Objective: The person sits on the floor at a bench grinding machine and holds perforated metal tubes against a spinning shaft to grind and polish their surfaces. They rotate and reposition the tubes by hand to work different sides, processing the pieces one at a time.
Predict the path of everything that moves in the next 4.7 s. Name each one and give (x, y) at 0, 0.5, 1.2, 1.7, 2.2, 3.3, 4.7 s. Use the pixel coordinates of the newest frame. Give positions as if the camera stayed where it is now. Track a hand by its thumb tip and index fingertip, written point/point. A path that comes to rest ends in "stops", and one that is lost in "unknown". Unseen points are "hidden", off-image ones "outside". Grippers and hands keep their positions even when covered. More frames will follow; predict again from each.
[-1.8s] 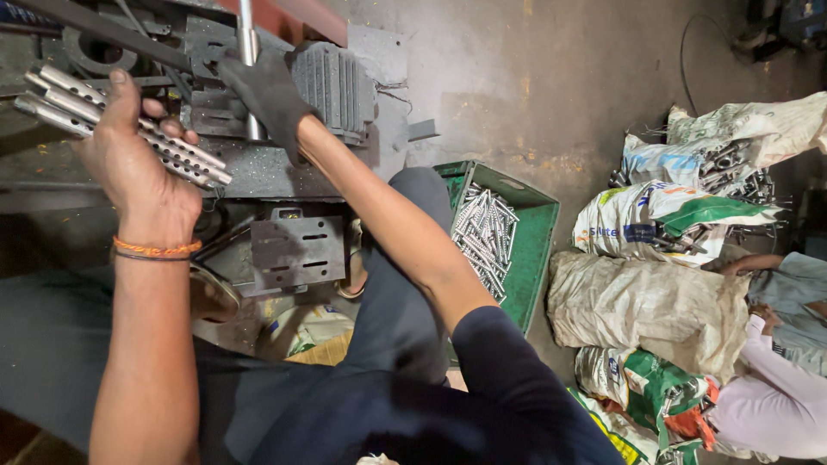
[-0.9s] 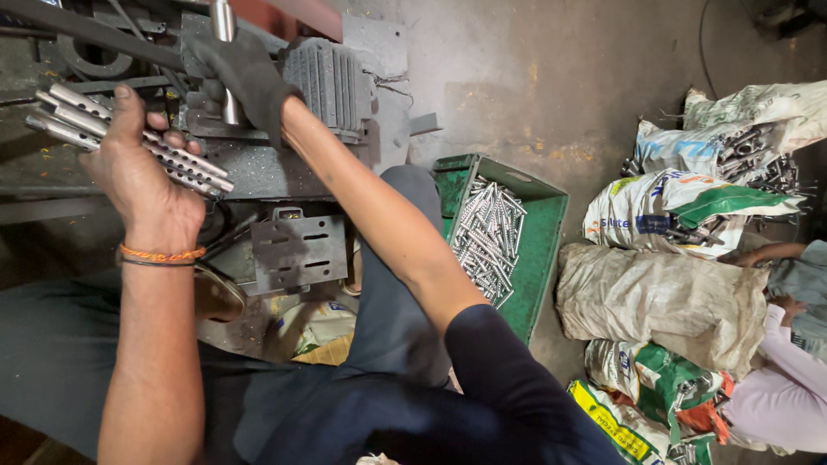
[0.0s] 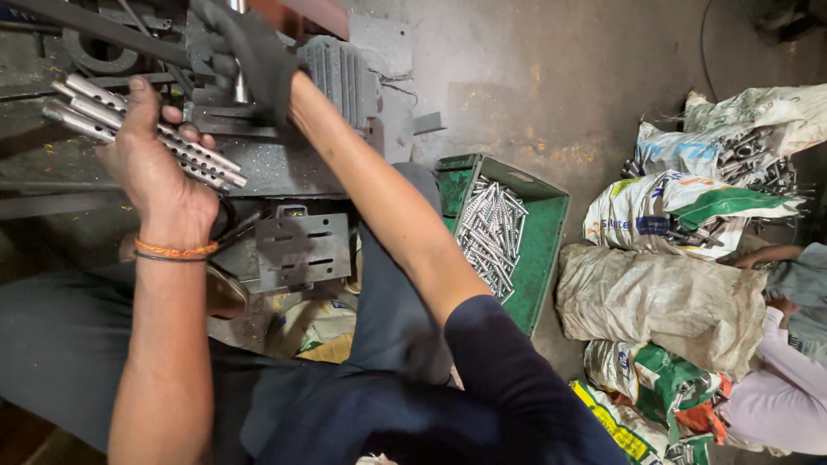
bundle of perforated metal tubes: (147, 132) (155, 133) (158, 135) (158, 134) (156, 135) (150, 138) (220, 113)
steel mandrel rod with handle: (238, 15) (234, 72) (239, 74) (239, 78) (236, 79) (233, 78) (295, 165)
left hand: (135, 79)/(150, 104) (141, 81)/(157, 107) (149, 81)/(164, 109) (146, 82)/(164, 110) (144, 83)/(160, 109) (139, 87)/(157, 114) (177, 85)/(156, 95)
right hand: outside outside/(195, 8) outside outside outside outside/(184, 8) (289, 207)/(287, 190)

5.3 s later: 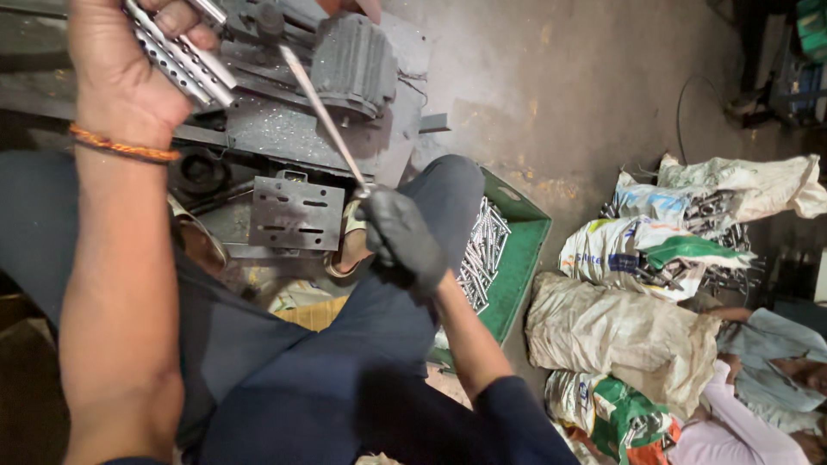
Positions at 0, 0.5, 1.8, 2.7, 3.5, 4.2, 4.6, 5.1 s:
bundle of perforated metal tubes: (178, 45) (210, 64) (218, 78) (215, 77) (213, 77) (195, 69) (194, 69) (211, 67)
steel mandrel rod with handle: (339, 142) (311, 127) (298, 41) (293, 38) (294, 42) (287, 14) outside outside
perforated metal tube: (209, 10) (232, 20) outside outside outside outside hidden hidden
left hand: outside/(120, 13) outside/(175, 16) (251, 47)/(240, 51) (242, 46)/(229, 53) (241, 42)/(233, 52) (226, 32)/(213, 44) (227, 30)/(217, 42) (242, 30)/(230, 41)
right hand: (379, 200)/(362, 212) (341, 186)/(342, 195) (270, 55)/(276, 75) (266, 52)/(270, 71) (264, 47)/(265, 65) (252, 16)/(253, 35) outside/(248, 4) outside

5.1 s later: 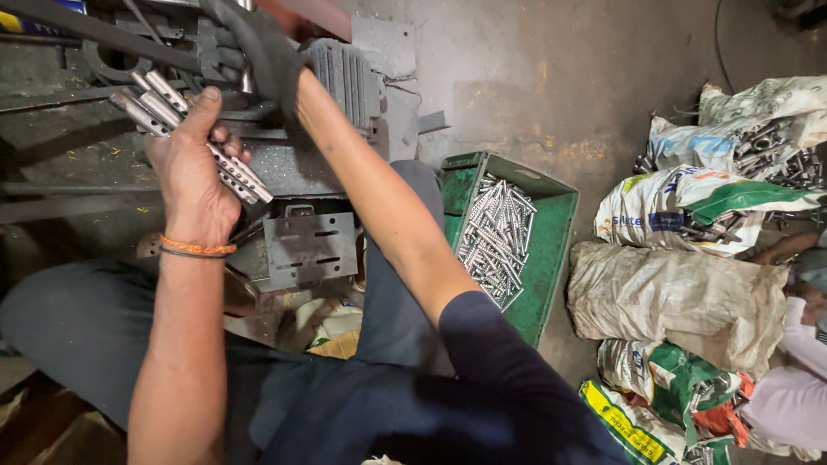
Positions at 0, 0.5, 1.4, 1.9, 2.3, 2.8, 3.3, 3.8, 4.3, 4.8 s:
bundle of perforated metal tubes: (193, 136) (187, 137) (185, 136) (182, 124) (152, 110) (166, 97) (159, 109) (200, 178) (165, 154) (97, 125)
steel mandrel rod with handle: (246, 15) (248, 11) (238, 11) (241, 45) (321, 67) (459, 165) (389, 2) (371, 9) (366, 21) (300, 43)
perforated metal tube: hidden hidden hidden hidden hidden hidden hidden hidden (196, 160) (134, 93)
left hand: (213, 91)/(204, 104) (207, 89)/(197, 104) (203, 91)/(199, 106) (194, 78)/(189, 96) (141, 59)/(154, 84) (136, 45)/(160, 65) (120, 67)/(158, 85) (173, 141)/(206, 158) (186, 110)/(197, 123) (73, 53)/(96, 58)
right hand: outside/(197, 10) outside/(198, 4) outside/(188, 21) (192, 38)/(195, 60) (288, 62)/(288, 81) (481, 146)/(483, 162) (358, 24)/(374, 48) (328, 27)/(354, 47) (319, 41)/(334, 52) (309, 92)/(303, 99)

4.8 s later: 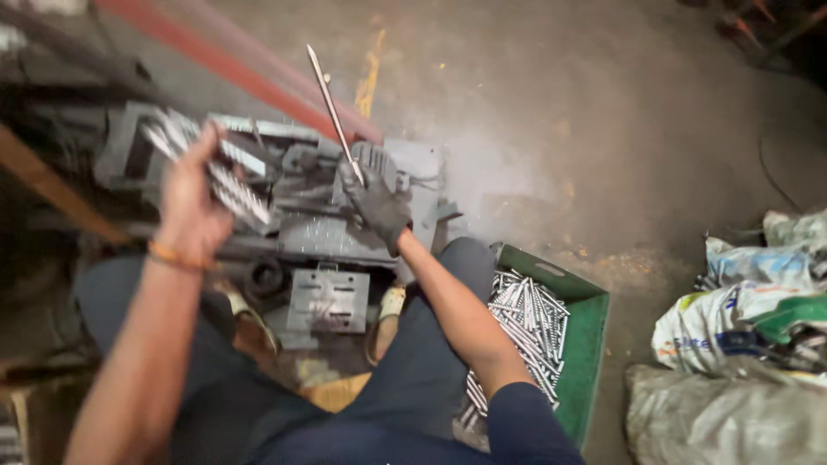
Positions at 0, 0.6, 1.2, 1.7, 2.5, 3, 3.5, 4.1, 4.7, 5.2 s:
bundle of perforated metal tubes: (207, 165) (171, 126) (178, 107) (261, 172) (275, 202) (304, 220) (301, 220) stops
steel mandrel rod with handle: (344, 142) (306, 170) (302, 170) (334, 190) (323, 162) (315, 165) stops
perforated metal tube: (233, 151) (198, 98) (194, 80) (311, 129) (321, 111) (314, 120) (318, 131) (319, 136) (321, 124) (318, 125)
left hand: (210, 127)/(219, 131) (162, 71)/(173, 84) (207, 72)/(179, 86) (279, 147)/(285, 159) (292, 175)/(287, 186) (288, 175)/(317, 187) (294, 184)/(309, 188) (293, 184)/(309, 188) stops
right hand: (344, 171)/(342, 179) (328, 205)/(336, 210) (324, 210)/(336, 208) (315, 205)/(317, 196) (304, 176)/(308, 186) (293, 176)/(296, 188) (293, 179)/(298, 187) (295, 182)/(301, 191) (292, 176)/(298, 185) (291, 175)/(297, 186)

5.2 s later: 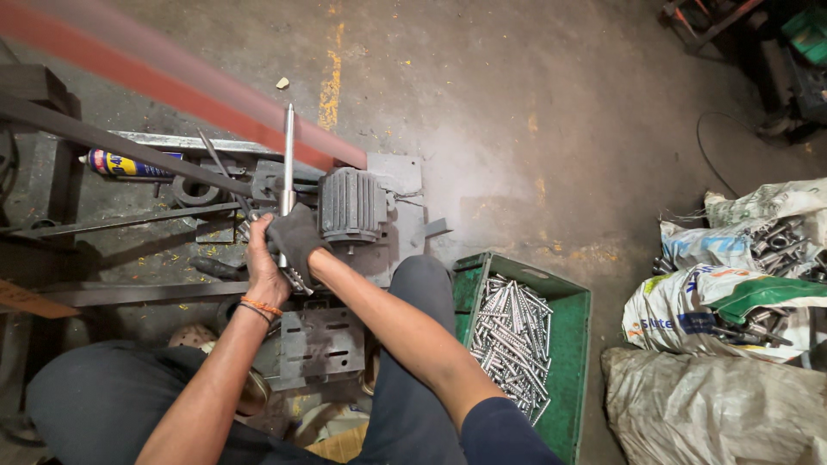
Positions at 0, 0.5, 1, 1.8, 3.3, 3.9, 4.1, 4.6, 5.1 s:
bundle of perforated metal tubes: (275, 252) (276, 253) (269, 240) (266, 221) (254, 189) (251, 187) (250, 187) (246, 206) (263, 239)
steel mandrel rod with handle: (287, 198) (287, 197) (287, 186) (284, 166) (283, 194) (286, 153) (285, 154) (274, 156) (284, 182)
left hand: (263, 214)/(277, 218) (262, 217)/(275, 217) (264, 202)/(275, 206) (264, 175)/(273, 186) (266, 144)/(268, 164) (265, 143)/(253, 164) (264, 144)/(251, 164) (251, 159)/(257, 175) (261, 194)/(270, 213)
right hand: (262, 210)/(269, 219) (262, 211)/(267, 221) (262, 198)/(264, 210) (257, 177)/(261, 191) (258, 140)/(268, 163) (260, 140)/(265, 163) (260, 139)/(264, 162) (248, 154)/(251, 174) (255, 204)/(260, 211)

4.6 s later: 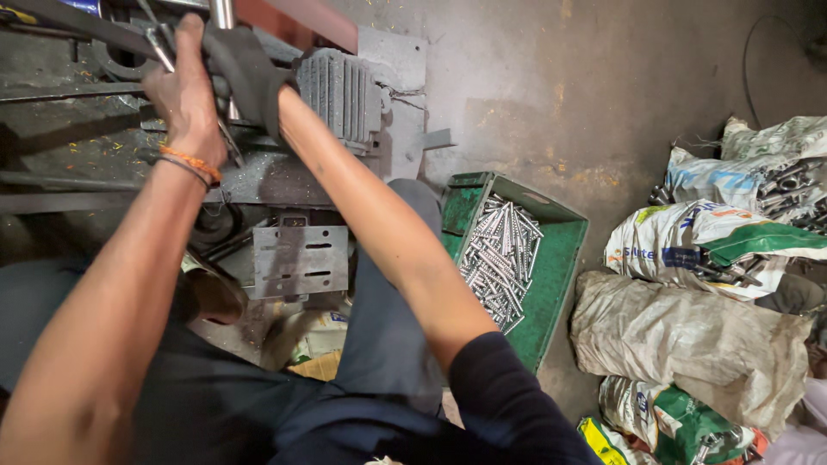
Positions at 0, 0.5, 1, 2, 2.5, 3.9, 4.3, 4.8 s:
bundle of perforated metal tubes: (191, 90) (221, 137) (242, 161) hidden hidden (154, 75) (150, 67) (137, 64)
steel mandrel rod with handle: (224, 18) (241, 59) (265, 84) (296, 65) (260, 80) (279, 98) (274, 91) (265, 82)
perforated metal tube: hidden (235, 19) (252, 11) hidden hidden hidden hidden hidden
perforated metal tube: hidden hidden hidden hidden hidden (265, 29) (267, 15) (259, 7)
left hand: (189, 18)/(203, 45) (211, 74)/(228, 102) (240, 96)/(251, 116) outside unknown
right hand: (183, 10)/(193, 44) (202, 90)/(212, 100) (231, 110)/(240, 118) (324, 115)/(319, 86) (295, 144)/(312, 141) (258, 117)/(270, 129) (246, 104)/(257, 130) (235, 98)/(245, 119)

